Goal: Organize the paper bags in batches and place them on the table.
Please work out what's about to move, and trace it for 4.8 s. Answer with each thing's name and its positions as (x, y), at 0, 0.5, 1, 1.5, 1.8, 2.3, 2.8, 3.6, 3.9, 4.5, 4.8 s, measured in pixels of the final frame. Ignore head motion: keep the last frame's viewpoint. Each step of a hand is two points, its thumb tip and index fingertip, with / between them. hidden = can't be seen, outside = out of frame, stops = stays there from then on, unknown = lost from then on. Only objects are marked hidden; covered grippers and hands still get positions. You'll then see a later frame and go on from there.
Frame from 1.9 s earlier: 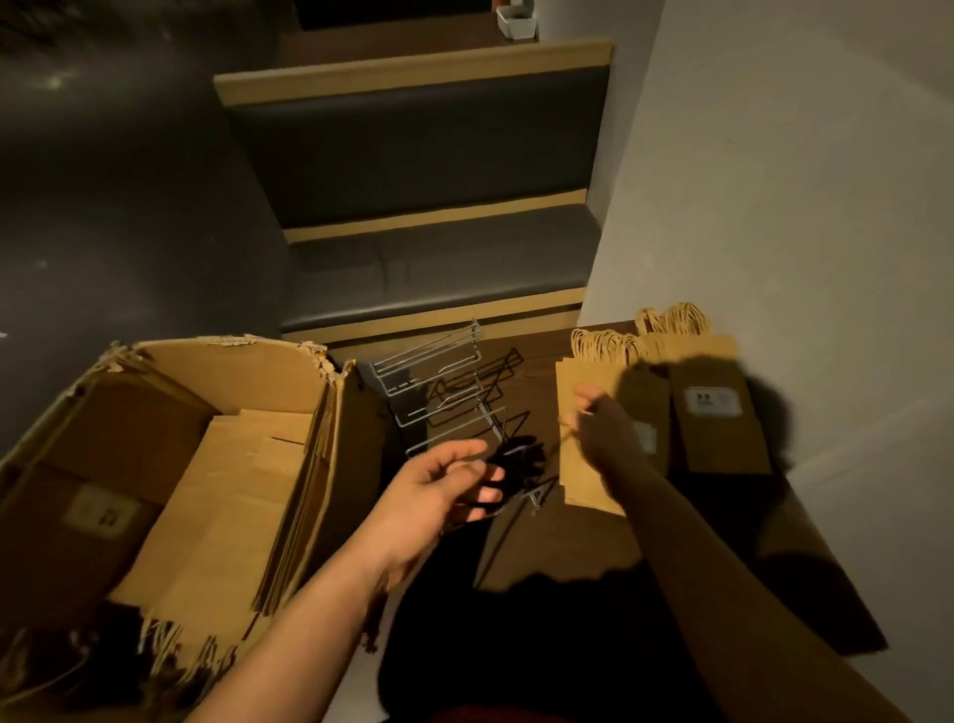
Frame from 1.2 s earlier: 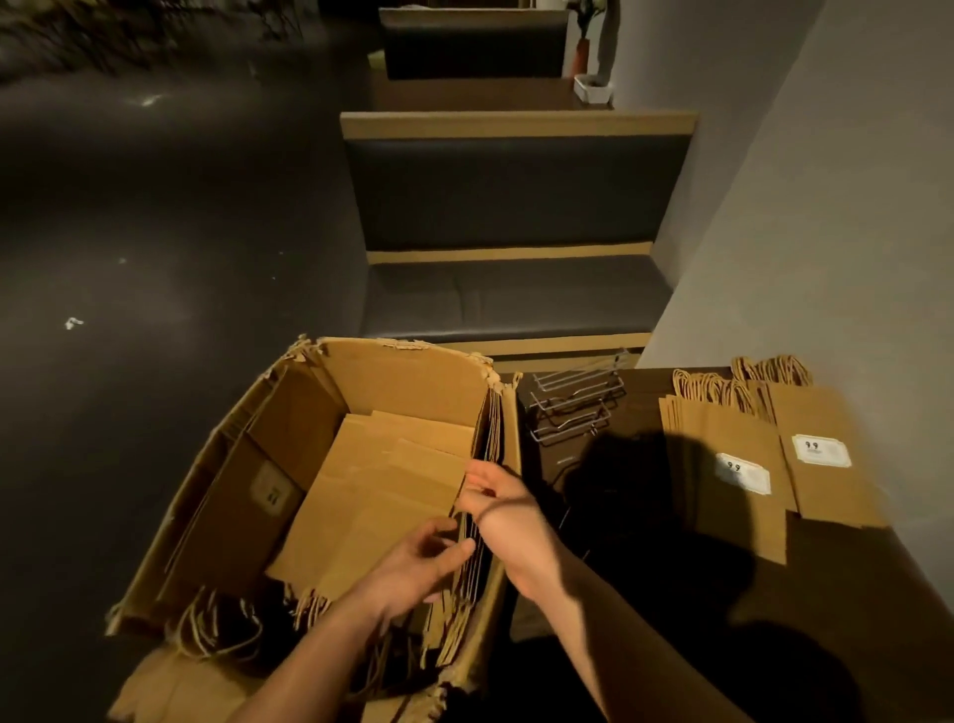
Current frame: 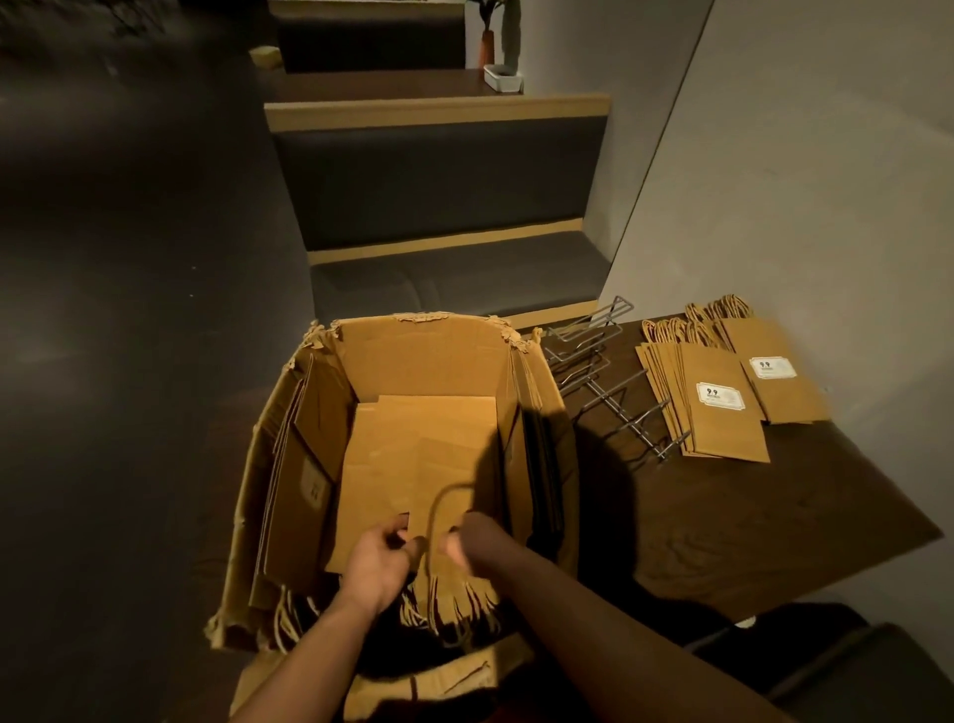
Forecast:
bunch of narrow brown paper bags: (441, 504) (470, 476) (457, 480) (468, 476) (453, 483) (449, 482) (475, 480) (403, 500) (407, 504) (400, 469) (411, 479)
left hand: (420, 542)/(407, 521) (447, 546)/(467, 537) (420, 534)/(429, 517) (400, 521)/(410, 510) (398, 522)/(408, 506) (421, 513)/(425, 483) (407, 524)/(411, 515) (397, 523)/(387, 494) (379, 520)/(385, 481) (325, 433)/(345, 448) (349, 455)/(391, 468)
right hand: (449, 543)/(451, 540) (450, 497)/(486, 479) (433, 532)/(472, 493) (463, 514)/(476, 480) (448, 531)/(466, 484) (434, 519)/(465, 483) (468, 530)/(483, 492) (413, 529)/(409, 551) (447, 520)/(443, 472) (440, 469)/(439, 465) (419, 453)/(437, 476)

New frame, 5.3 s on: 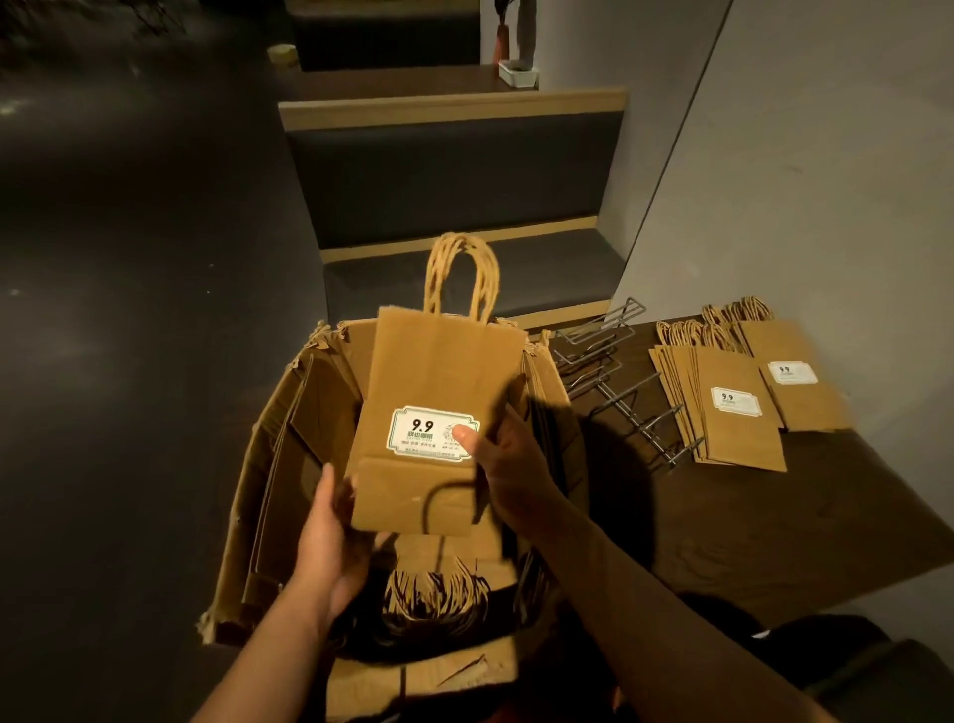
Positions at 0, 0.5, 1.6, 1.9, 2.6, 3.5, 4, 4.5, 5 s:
bunch of narrow brown paper bags: (437, 422) (454, 416) (627, 465) (653, 461) (678, 467) (696, 471) (691, 447) (701, 460) (723, 440)
left hand: (334, 465)/(379, 465) (346, 464)/(394, 446) (679, 422)/(672, 419) (687, 411)/(703, 422) (726, 424)/(709, 416) (738, 423)/(727, 418) (688, 415)/(697, 421) (733, 416)/(737, 420) (693, 390)/(716, 397)
right hand: (452, 428)/(452, 404) (473, 428)/(466, 405) (708, 408)/(706, 398) (742, 397)/(726, 394) (775, 408)/(750, 408) (795, 418)/(778, 415) (856, 375)/(826, 378) (788, 413)/(776, 412) (858, 377)/(823, 383)

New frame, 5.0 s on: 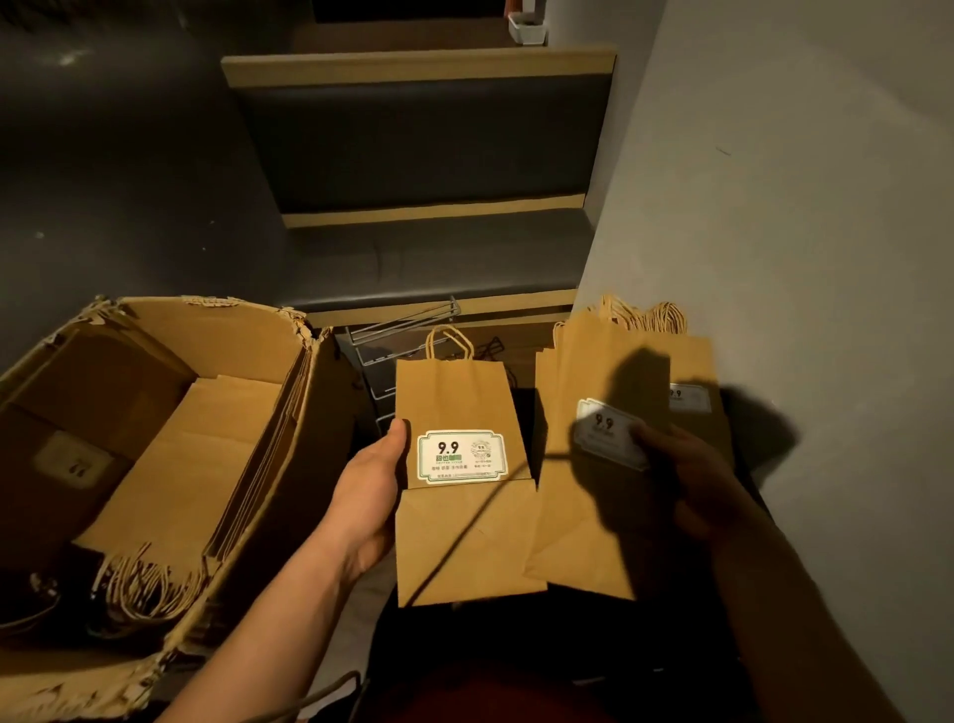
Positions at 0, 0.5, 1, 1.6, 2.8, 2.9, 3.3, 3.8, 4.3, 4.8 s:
bunch of narrow brown paper bags: (534, 470) (499, 456) (503, 518) (518, 513) (607, 441) stops
bunch of wide brown paper bags: (188, 467) (188, 467) (188, 467) (188, 467) (188, 467) (188, 467) (200, 468) (202, 446) (235, 430) (237, 444)
left hand: (404, 418)/(442, 429) (488, 476)/(489, 457) (485, 519)/(493, 497) (497, 520)/(494, 486) (290, 361)/(292, 334) (235, 363)/(243, 338) (109, 523)/(124, 517) (96, 514)/(89, 524) (115, 524)/(128, 502) (114, 517)/(118, 494)
right hand: (629, 425)/(601, 425) (522, 450)/(570, 417) (520, 521)/(519, 491) (552, 503)/(548, 466) (305, 369)/(316, 337) (252, 373)/(271, 341) (156, 516)/(206, 498) (165, 551)/(210, 485) (180, 507)/(209, 462) (184, 528)/(214, 480)

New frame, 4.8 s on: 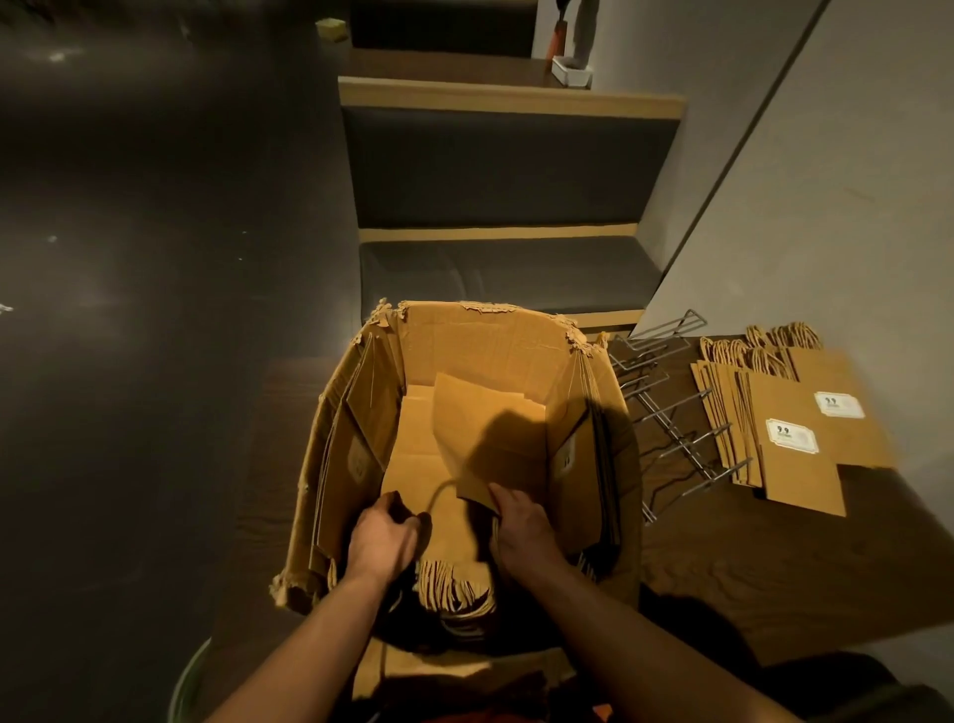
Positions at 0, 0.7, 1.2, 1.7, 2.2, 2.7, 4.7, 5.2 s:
bunch of wide brown paper bags: (489, 444) (469, 468) (475, 468) (481, 452) (490, 446) (492, 445) (492, 437) (489, 435)
left hand: (413, 514)/(391, 494) (433, 511)/(437, 497) (431, 514)/(426, 488) (443, 504)/(439, 474) (426, 506)/(428, 494) (409, 509)/(409, 493) (441, 524)/(439, 484) (416, 513)/(411, 487)
right hand: (487, 523)/(494, 478) (495, 562)/(467, 505) (486, 563)/(473, 501) (429, 550)/(445, 483) (468, 526)/(486, 475) (474, 526)/(488, 476) (482, 511)/(496, 463) (487, 519)/(497, 459)

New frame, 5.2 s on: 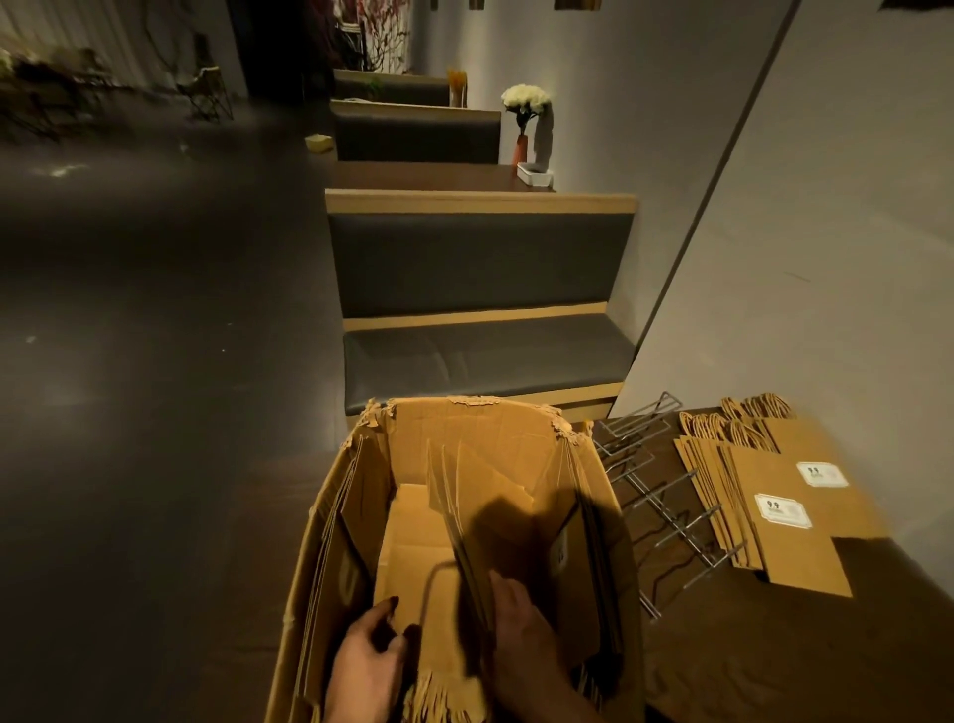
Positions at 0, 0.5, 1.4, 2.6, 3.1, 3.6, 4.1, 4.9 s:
bunch of wide brown paper bags: (480, 534) (468, 544) (463, 529) (496, 474) (634, 400) (783, 455) (775, 592) (749, 593)
left hand: (406, 631)/(400, 600) (431, 627)/(441, 602) (438, 583)/(454, 546) (447, 468)/(440, 442) (603, 389)/(595, 364) (754, 453)/(742, 430) (750, 615)/(742, 587) (740, 623)/(726, 594)
right hand: (483, 633)/(490, 561) (456, 657)/(473, 581) (477, 606)/(471, 576) (562, 478)/(568, 465) (697, 391)/(697, 362) (837, 470)/(825, 454) (828, 608)/(834, 593) (789, 611)/(786, 584)

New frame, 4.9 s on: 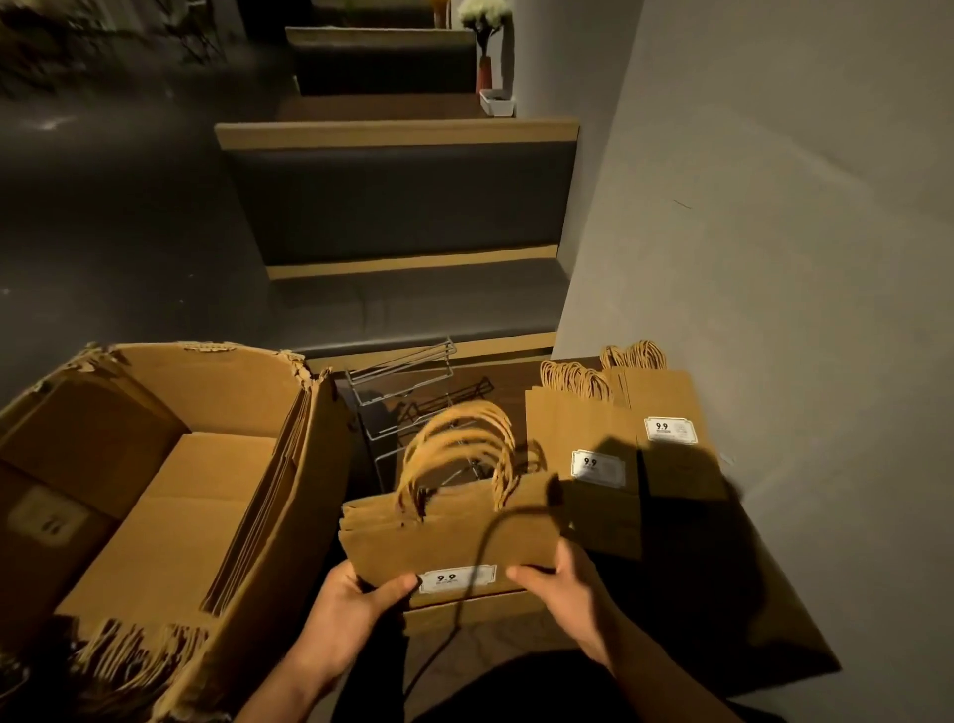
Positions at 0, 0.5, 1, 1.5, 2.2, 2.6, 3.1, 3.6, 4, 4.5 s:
bunch of wide brown paper bags: (455, 555) (466, 547) (468, 539) (490, 539) (494, 534) (492, 525) (488, 524) (481, 548) (471, 561) (489, 614)
left hand: (414, 586)/(412, 556) (404, 517)/(422, 517) (381, 491)/(412, 493) (405, 503)/(415, 494) (391, 495)/(395, 486) (369, 467)/(404, 481) (450, 525)/(449, 508) (440, 576)/(442, 539) (433, 587)/(433, 549) (435, 620)/(443, 582)
right hand: (503, 576)/(522, 547) (520, 531)/(518, 516) (538, 497)/(529, 493) (581, 501)/(574, 497) (593, 497)/(580, 491) (579, 498)/(568, 490) (550, 502)/(558, 503) (549, 553)/(540, 513) (525, 565)/(532, 538) (554, 609)/(552, 569)

